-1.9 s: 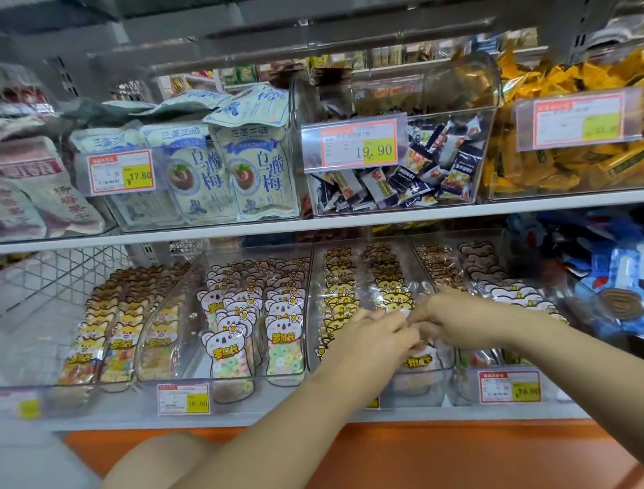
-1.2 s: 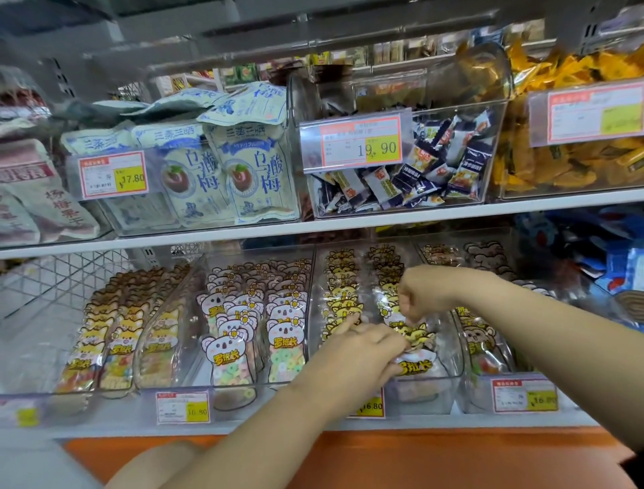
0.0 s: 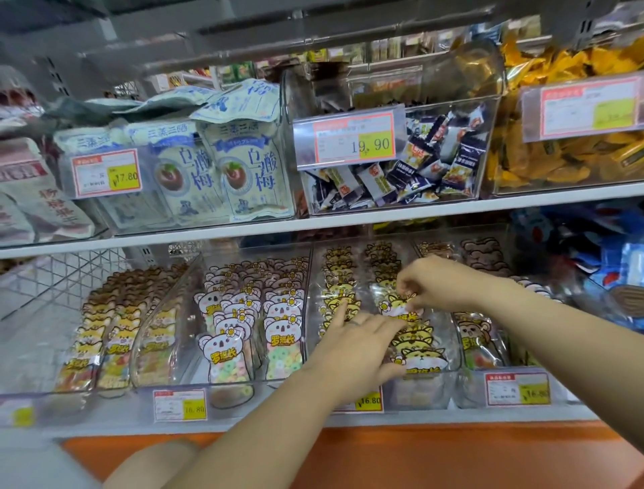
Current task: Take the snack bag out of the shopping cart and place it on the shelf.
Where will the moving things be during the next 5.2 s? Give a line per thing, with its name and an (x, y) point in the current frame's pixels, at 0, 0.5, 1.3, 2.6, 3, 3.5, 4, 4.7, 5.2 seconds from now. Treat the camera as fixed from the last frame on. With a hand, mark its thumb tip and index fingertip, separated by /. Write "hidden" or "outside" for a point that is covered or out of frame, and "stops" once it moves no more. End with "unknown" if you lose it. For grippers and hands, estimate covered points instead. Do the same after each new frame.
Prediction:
left hand: (408, 366)/(407, 316) (406, 363)/(406, 321) (406, 371)/(391, 326) (402, 364)/(405, 304) (413, 349)/(396, 296) (358, 353)/(361, 300) (299, 346)/(306, 311) outside outside
right hand: (408, 313)/(410, 303) (399, 323)/(410, 311) (402, 322)/(403, 296) (400, 309)/(391, 292) (400, 330)/(388, 305) (398, 359)/(401, 352) (314, 362)/(323, 350) outside outside

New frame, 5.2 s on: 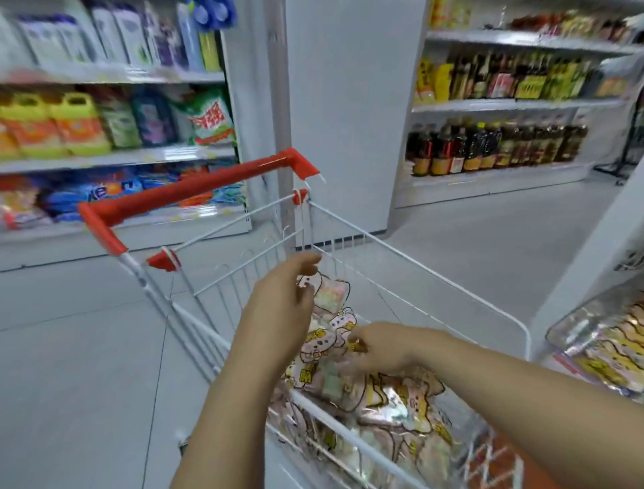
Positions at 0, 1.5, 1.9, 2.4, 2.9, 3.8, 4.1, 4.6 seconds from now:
giraffe marshmallow bag: (337, 378) (281, 251) (276, 247) (280, 248) (282, 249) (389, 283) outside hidden
giraffe marshmallow bag: hidden (296, 330) (296, 330) (297, 335) (298, 334) (471, 285) outside hidden
left hand: (307, 286)/(320, 252) (284, 257)/(270, 240) (281, 252)/(266, 235) (283, 254)/(270, 237) (286, 257)/(272, 237) (388, 282)/(387, 264) outside unknown
right hand: (340, 373)/(351, 346) (337, 307)/(341, 306) (335, 377)/(334, 366) (308, 352)/(329, 345) (300, 345)/(323, 347) (460, 280)/(453, 271) outside unknown

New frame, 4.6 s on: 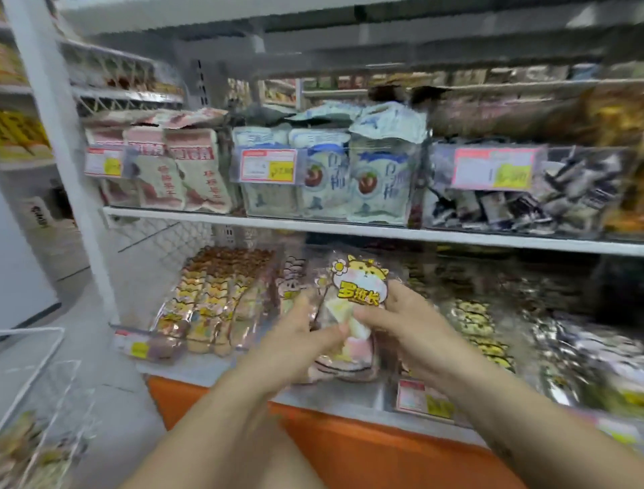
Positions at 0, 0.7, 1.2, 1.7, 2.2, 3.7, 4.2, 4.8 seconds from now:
giraffe marshmallow bag: (337, 318) (426, 324) (423, 349) (421, 360) (426, 362) hidden hidden hidden
giraffe marshmallow bag: (352, 315) (441, 325) (433, 350) (428, 360) (432, 364) (440, 358) (436, 374) (442, 379)
left hand: (355, 322)/(336, 287) (423, 334)/(398, 315) (421, 359)/(402, 314) (428, 355)/(423, 316) (433, 356)/(418, 329) (431, 355)/(454, 312) (408, 368)/(434, 333) (419, 359)/(442, 346)
right hand: (346, 316)/(350, 294) (429, 331)/(445, 305) (421, 365)/(439, 329) (417, 371)/(441, 348) (434, 382)/(451, 350) (451, 336)/(451, 342) (431, 334)/(441, 339) (444, 331)/(430, 329)

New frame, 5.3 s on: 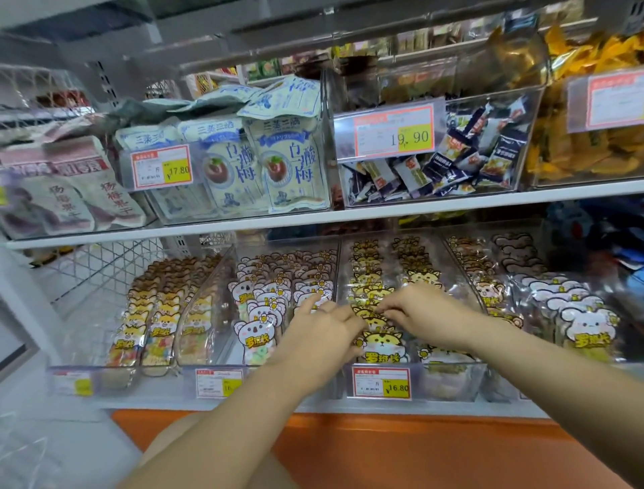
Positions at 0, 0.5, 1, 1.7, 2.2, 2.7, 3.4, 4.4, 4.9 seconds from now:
orange dog jelly bean bags: hidden hidden hidden outside outside outside outside outside (5, 344)
orange dog jelly bean bag: hidden hidden hidden hidden outside outside outside outside (34, 366)
left hand: (363, 345)/(364, 320) (348, 340)/(353, 309) outside outside outside outside outside outside (74, 360)/(34, 323)
right hand: (383, 312)/(372, 313) (363, 292)/(353, 292) (14, 421)/(7, 422) outside outside outside outside outside (53, 325)/(32, 308)

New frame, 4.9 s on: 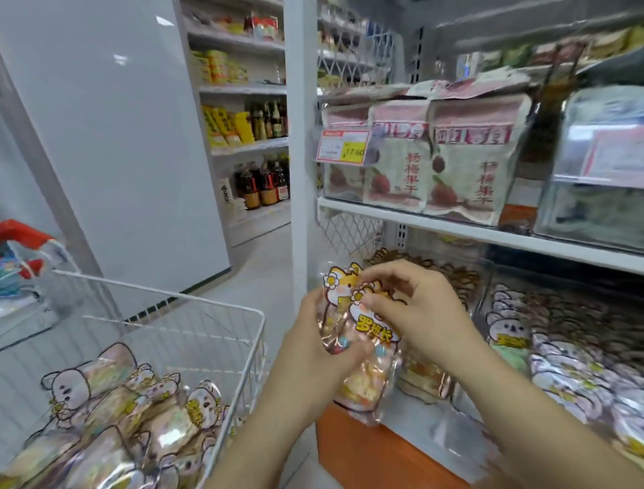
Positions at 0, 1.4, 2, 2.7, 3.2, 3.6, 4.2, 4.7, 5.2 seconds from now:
white shopping cart with red handle: (116, 388) (116, 388) (116, 388) (49, 437) (129, 401) stops
orange dog jelly bean bags: (344, 313) (415, 372) (414, 365) stops
orange dog jelly bean bag: (368, 353) (416, 367) stops
koala ring candy bags: hidden hidden hidden outside outside outside (42, 425) outside outside
koala ring candy bag: hidden hidden hidden hidden outside outside outside outside (90, 482)
left hand: (370, 348)/(344, 291) (408, 357)/(394, 355) (394, 337)/(383, 310) (139, 396)/(133, 357) (103, 405)/(95, 365) (107, 395)/(100, 354) (132, 405)/(132, 377) outside outside
right hand: (360, 301)/(357, 278) (438, 332)/(425, 329) (383, 320)/(385, 302) (198, 443)/(236, 434) (184, 479)/(170, 476) outside/(207, 483) (134, 370)/(119, 377) (126, 350)/(134, 334) (114, 478)/(124, 417)

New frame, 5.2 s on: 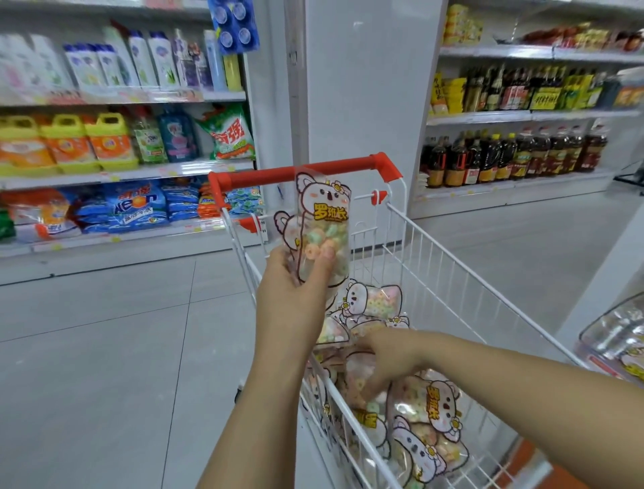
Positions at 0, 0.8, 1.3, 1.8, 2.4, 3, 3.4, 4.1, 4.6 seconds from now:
koala ring candy bags: (320, 232) outside hidden outside outside outside outside outside outside
koala ring candy bag: (364, 395) outside hidden hidden outside outside outside outside outside
left hand: (329, 245)/(316, 239) outside unknown
right hand: (357, 396)/(354, 345) outside unknown

